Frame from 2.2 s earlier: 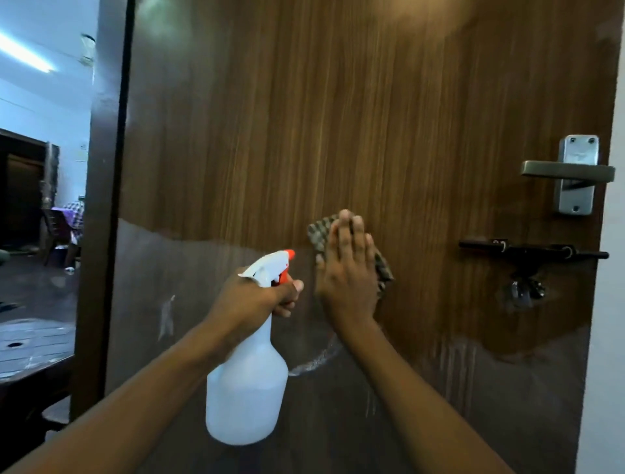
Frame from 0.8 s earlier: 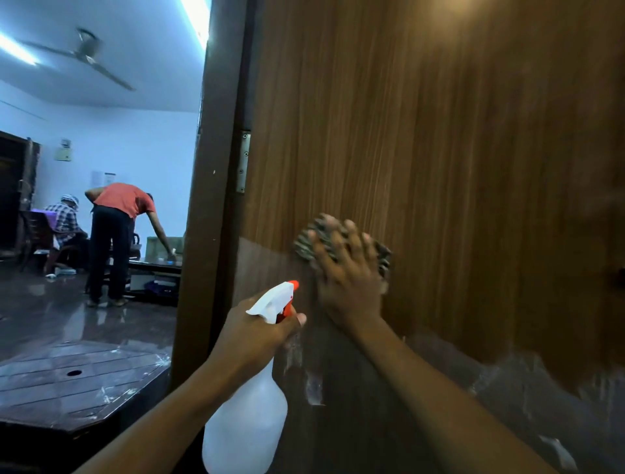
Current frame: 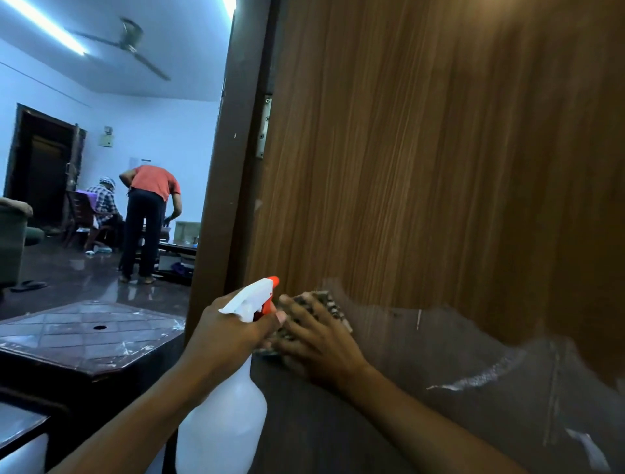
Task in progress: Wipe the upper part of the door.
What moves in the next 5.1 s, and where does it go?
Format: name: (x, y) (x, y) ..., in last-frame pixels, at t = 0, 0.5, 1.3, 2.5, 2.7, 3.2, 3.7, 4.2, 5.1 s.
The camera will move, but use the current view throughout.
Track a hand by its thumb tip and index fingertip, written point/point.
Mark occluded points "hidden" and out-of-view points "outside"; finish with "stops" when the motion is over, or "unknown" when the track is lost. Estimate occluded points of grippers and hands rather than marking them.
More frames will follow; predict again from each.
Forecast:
white spray bottle with orange nozzle: (229, 393) outside outside outside outside outside outside outside outside
checked cleaning cloth: (308, 323) (296, 357) (408, 311) (601, 436) outside outside outside outside outside
left hand: (280, 309)/(264, 276) (265, 385)/(248, 353) (357, 424)/(338, 391) (597, 448)/(556, 403) (613, 450)/(572, 411) outside outside outside outside
right hand: (286, 348)/(268, 323) (269, 389)/(254, 363) (379, 316)/(377, 287) (572, 449)/(560, 417) outside outside outside outside outside

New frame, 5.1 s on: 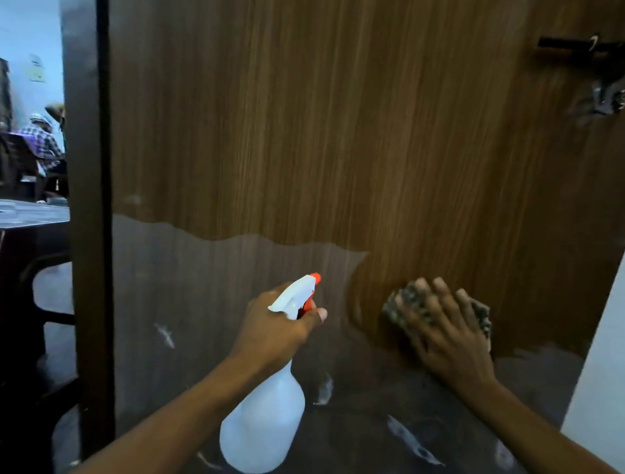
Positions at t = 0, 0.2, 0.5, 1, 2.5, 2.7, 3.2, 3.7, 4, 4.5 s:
white spray bottle with orange nozzle: (269, 386) (253, 362) (224, 358) (155, 361) (32, 372) (31, 377) (93, 401) (156, 411) (194, 410) (272, 424)
checked cleaning cloth: (436, 315) (367, 262) (377, 304) (325, 291) (173, 298) (185, 276) (225, 336) (273, 356) (288, 332) (349, 342)
left hand: (321, 305)/(304, 290) (300, 286)/(288, 264) (269, 281)/(259, 274) (203, 278)/(194, 265) (81, 285)/(75, 260) (82, 290)/(79, 263) (144, 324)/(140, 300) (201, 338)/(200, 314) (238, 337)/(233, 308) (312, 353)/(304, 325)
right hand: (410, 325)/(402, 289) (343, 273)/(333, 240) (357, 322)/(335, 293) (307, 309)/(283, 280) (151, 328)/(120, 303) (163, 296)/(145, 269) (219, 355)/(183, 332) (269, 373)/(230, 349) (257, 358)/(232, 320) (312, 355)/(312, 314)

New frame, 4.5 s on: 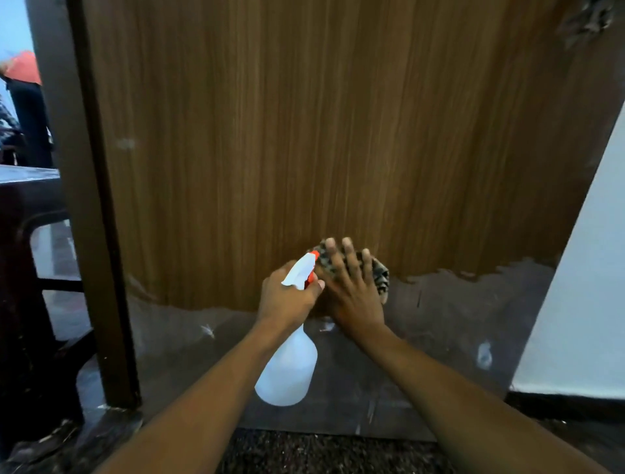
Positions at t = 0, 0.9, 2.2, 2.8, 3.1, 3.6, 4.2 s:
white spray bottle with orange nozzle: (290, 340) (371, 344) (435, 418) (429, 469) (418, 467) (355, 438) (288, 439)
checked cleaning cloth: (352, 272) (459, 288) (491, 320) (512, 354) (463, 379) (414, 370) (377, 366)
left hand: (322, 279)/(311, 257) (402, 287)/(388, 268) (459, 363)/(449, 341) (445, 400)/(437, 405) (436, 396)/(429, 397) (374, 371)/(367, 373) (311, 366)/(305, 370)
right hand: (318, 288)/(317, 248) (427, 295)/(451, 265) (466, 330)/(475, 300) (491, 358)/(514, 333) (460, 397)/(436, 369) (407, 387)/(384, 368) (373, 383)/(344, 362)

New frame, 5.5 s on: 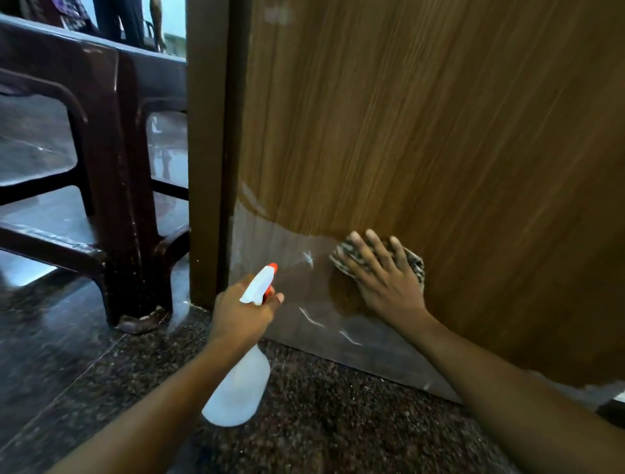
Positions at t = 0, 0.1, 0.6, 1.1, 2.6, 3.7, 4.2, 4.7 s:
white spray bottle with orange nozzle: (242, 356) (234, 350) (225, 345) (204, 366) (325, 370) (245, 365) (335, 364) (357, 377)
checked cleaning cloth: (378, 262) (331, 251) (288, 214) (321, 310) (395, 313) (302, 332) (446, 373) (427, 376)
left hand: (282, 291)/(273, 283) (271, 286)/(264, 280) (252, 283)/(241, 279) (232, 302)/(226, 300) (354, 312)/(344, 304) (269, 305)/(251, 293) (359, 306)/(356, 305) (386, 321)/(373, 304)
right hand: (361, 271)/(344, 245) (316, 266)/(295, 238) (272, 227)/(249, 199) (309, 325)/(286, 306) (381, 323)/(362, 299) (282, 358)/(261, 341) (440, 382)/(413, 374) (426, 387)/(395, 377)

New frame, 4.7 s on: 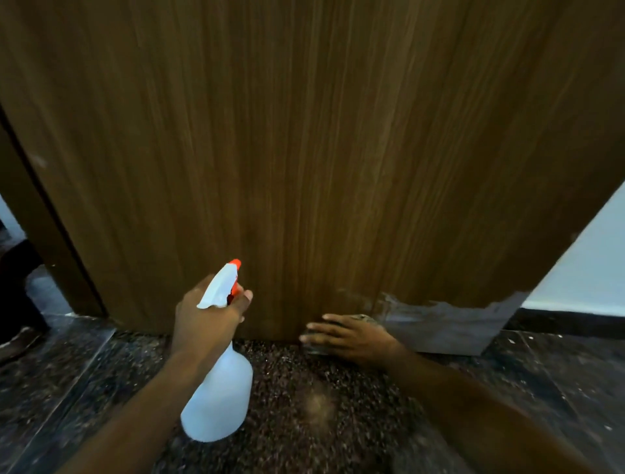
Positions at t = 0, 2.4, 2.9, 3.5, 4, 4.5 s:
white spray bottle with orange nozzle: (219, 360) (310, 376) (313, 369) (317, 358) (280, 348) (328, 147)
checked cleaning cloth: (340, 332) hidden hidden (474, 335) (371, 271) (467, 141)
left hand: (251, 288)/(239, 272) (341, 313)/(328, 289) unknown

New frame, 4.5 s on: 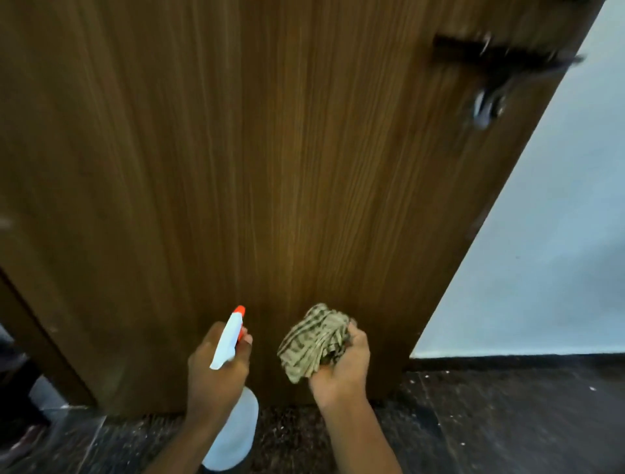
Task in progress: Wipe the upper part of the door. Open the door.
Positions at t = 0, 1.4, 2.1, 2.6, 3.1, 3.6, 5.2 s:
checked cleaning cloth: (314, 342) outside hidden hidden hidden hidden hidden
right hand: (342, 318)/(325, 311) outside unknown

